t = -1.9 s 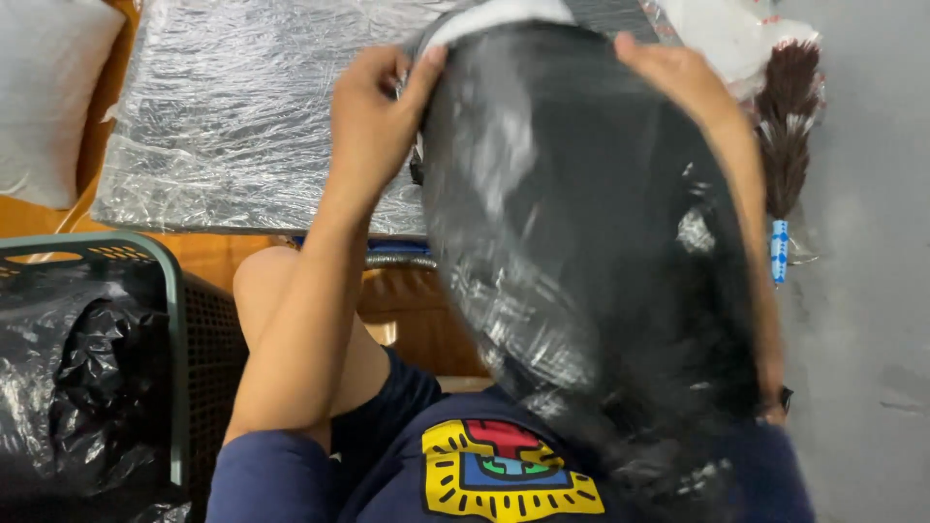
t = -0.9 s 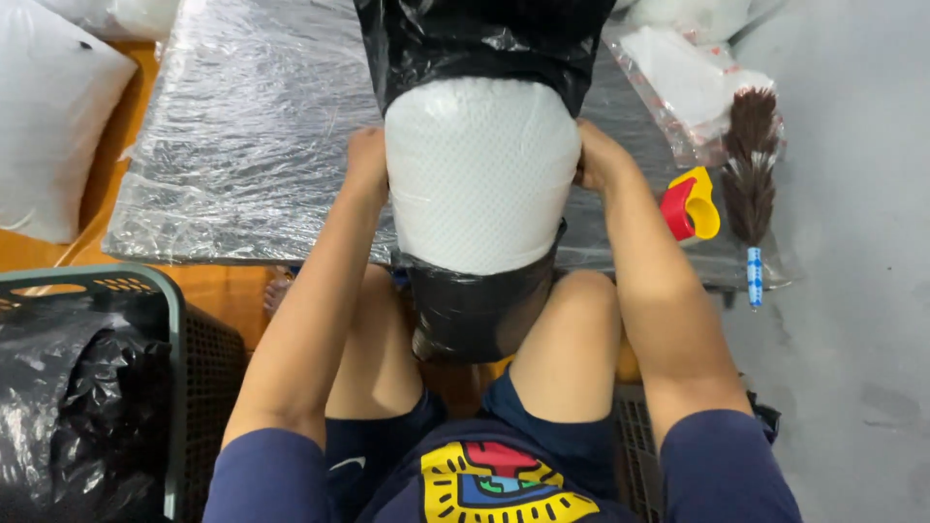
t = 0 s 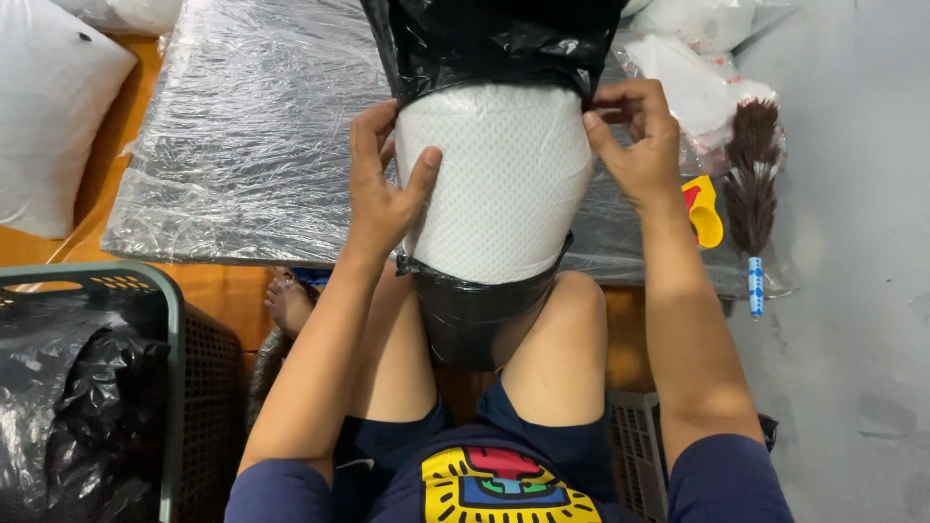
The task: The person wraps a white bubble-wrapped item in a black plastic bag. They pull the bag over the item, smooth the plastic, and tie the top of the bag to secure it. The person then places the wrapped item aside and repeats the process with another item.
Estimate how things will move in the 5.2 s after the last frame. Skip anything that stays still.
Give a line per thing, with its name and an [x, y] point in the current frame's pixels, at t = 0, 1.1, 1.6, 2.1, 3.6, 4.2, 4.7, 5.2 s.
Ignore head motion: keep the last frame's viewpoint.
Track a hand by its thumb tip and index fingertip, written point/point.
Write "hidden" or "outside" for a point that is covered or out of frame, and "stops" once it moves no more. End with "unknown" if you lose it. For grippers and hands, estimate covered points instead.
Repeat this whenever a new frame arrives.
white plastic-wrapped pillow roll: [491, 177] [493, 180] [501, 199] [496, 196] [498, 202] [495, 203] [494, 207] [482, 205]
loose black plastic bag: [497, 41] [511, 43] [531, 73] [497, 73] [510, 88] [496, 88] [504, 90] [476, 88]
left hand: [434, 153]/[397, 108] [448, 140]/[412, 114] [447, 144]/[430, 129] [445, 183]/[419, 166] [483, 192]/[419, 142] [473, 182]/[416, 165] [462, 190]/[400, 157] [450, 148]/[395, 121]
right hand: [587, 117]/[607, 96] [584, 100]/[587, 95] [589, 162]/[591, 157] [579, 159]/[607, 88] [557, 177]/[594, 120] [550, 155]/[594, 133] [565, 166]/[575, 164] [563, 164]/[564, 151]

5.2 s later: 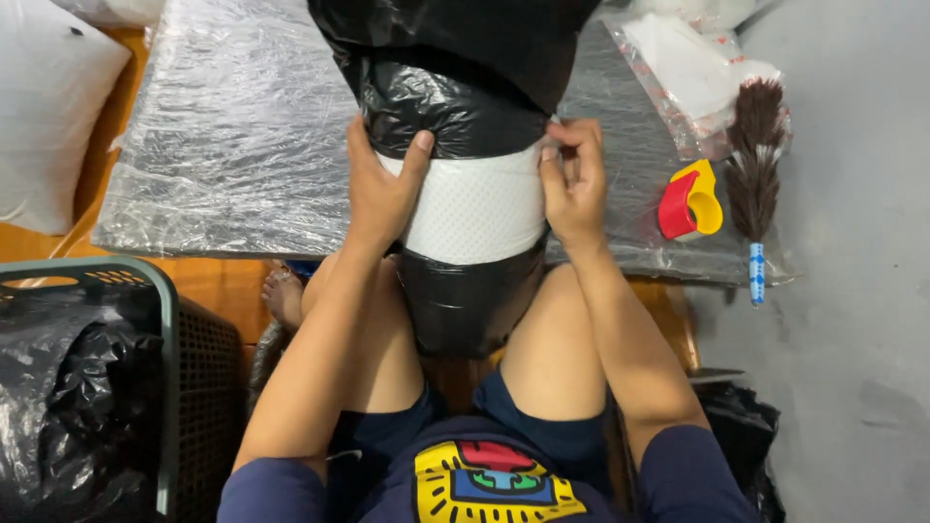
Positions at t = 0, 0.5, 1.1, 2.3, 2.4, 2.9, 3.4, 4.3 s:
white plastic-wrapped pillow roll: [468, 192] [505, 199] [496, 271] [495, 263] [496, 263] [495, 260] [490, 261] [480, 271]
loose black plastic bag: [458, 70] [391, 49] [400, 99] [388, 111] [387, 109] [381, 103] [389, 103] [432, 106]
tight black plastic bag: [468, 302] [576, 320] [551, 378] [523, 362] [524, 361] [520, 361] [516, 361] [507, 373]
left hand: [432, 133]/[377, 106] [400, 145]/[446, 136] [486, 195]/[484, 166] [474, 193]/[453, 163] [472, 189]/[454, 160] [470, 188]/[447, 170] [466, 188]/[437, 163] [442, 196]/[414, 186]
right hand: [550, 147]/[551, 134] [505, 93]/[492, 70] [498, 191]/[495, 150] [505, 182]/[501, 153] [506, 179]/[501, 163] [500, 166]/[496, 158] [503, 170]/[498, 170] [513, 203]/[518, 200]

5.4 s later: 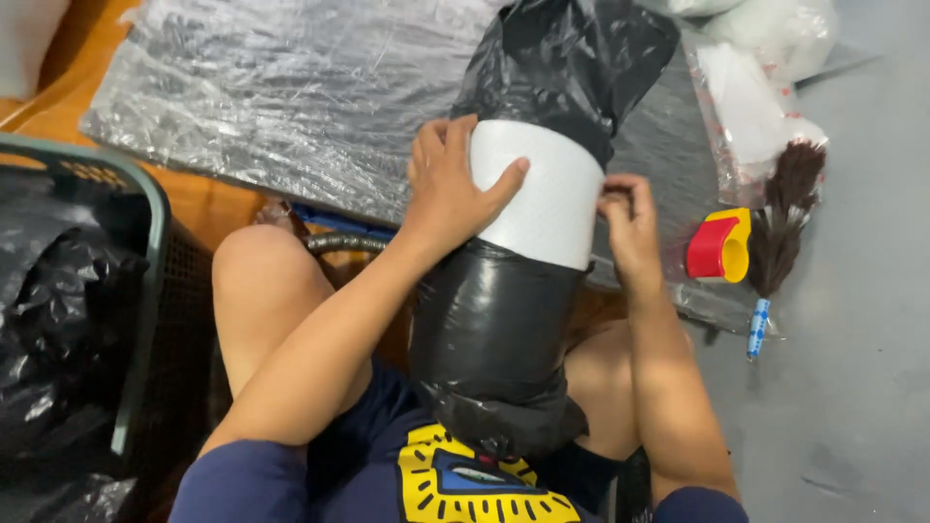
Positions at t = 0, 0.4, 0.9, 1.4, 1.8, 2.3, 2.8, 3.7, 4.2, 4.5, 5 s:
white plastic-wrapped pillow roll: [526, 218] [541, 241] [536, 240] [563, 262] [608, 291] [677, 403] [595, 227] [477, 107] [469, 105] [504, 77] [491, 118]
loose black plastic bag: [567, 70] [595, 91] [623, 125] [652, 150] [664, 153] [781, 306] [665, 513] [713, 464] stops
tight black plastic bag: [494, 341] [488, 359] [514, 357] [571, 389] [565, 406] [534, 316] [597, 376] [510, 242] [481, 241] [515, 214] [499, 228]
left hand: [527, 168]/[474, 122] [568, 225]/[477, 125] [546, 237]/[482, 137] [545, 283]/[508, 154] [535, 344]/[541, 193] [574, 472]/[655, 353] [557, 249]/[521, 114] [417, 121]/[351, 131] [430, 176]/[414, 169] [467, 140]/[434, 151] [474, 191]/[428, 203]
right hand: [601, 197]/[609, 180] [620, 127]/[607, 130] [689, 139]/[691, 137] [709, 159]/[727, 153] [704, 193]/[716, 188] [899, 348]/[904, 370] outside [586, 187]/[586, 161] [550, 228]/[566, 167] [562, 199]/[577, 170] [529, 230]/[564, 185]

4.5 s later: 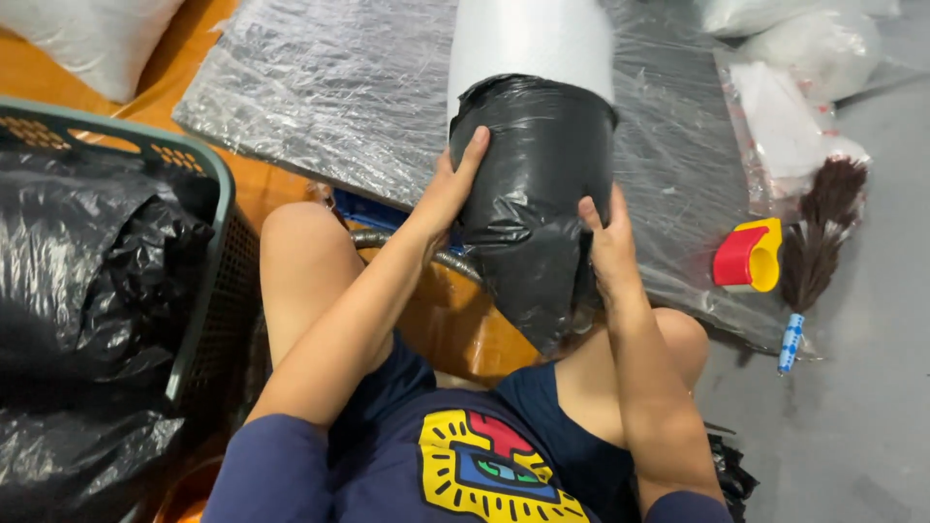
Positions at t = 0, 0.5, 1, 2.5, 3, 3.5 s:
white plastic-wrapped pillow roll: [532, 80] [519, 117] [537, 104] [512, 120] [467, 152] [466, 167]
tight black plastic bag: [533, 192] [519, 207] [538, 197] [703, 490] hidden hidden
left hand: [494, 128]/[465, 146] [499, 178]/[457, 196] [512, 176]/[493, 173] [491, 165]/[424, 112] [430, 188]/[380, 186] [398, 232]/[337, 146]
right hand: [583, 195]/[600, 172] [549, 220]/[586, 184] [549, 214]/[595, 182] unknown

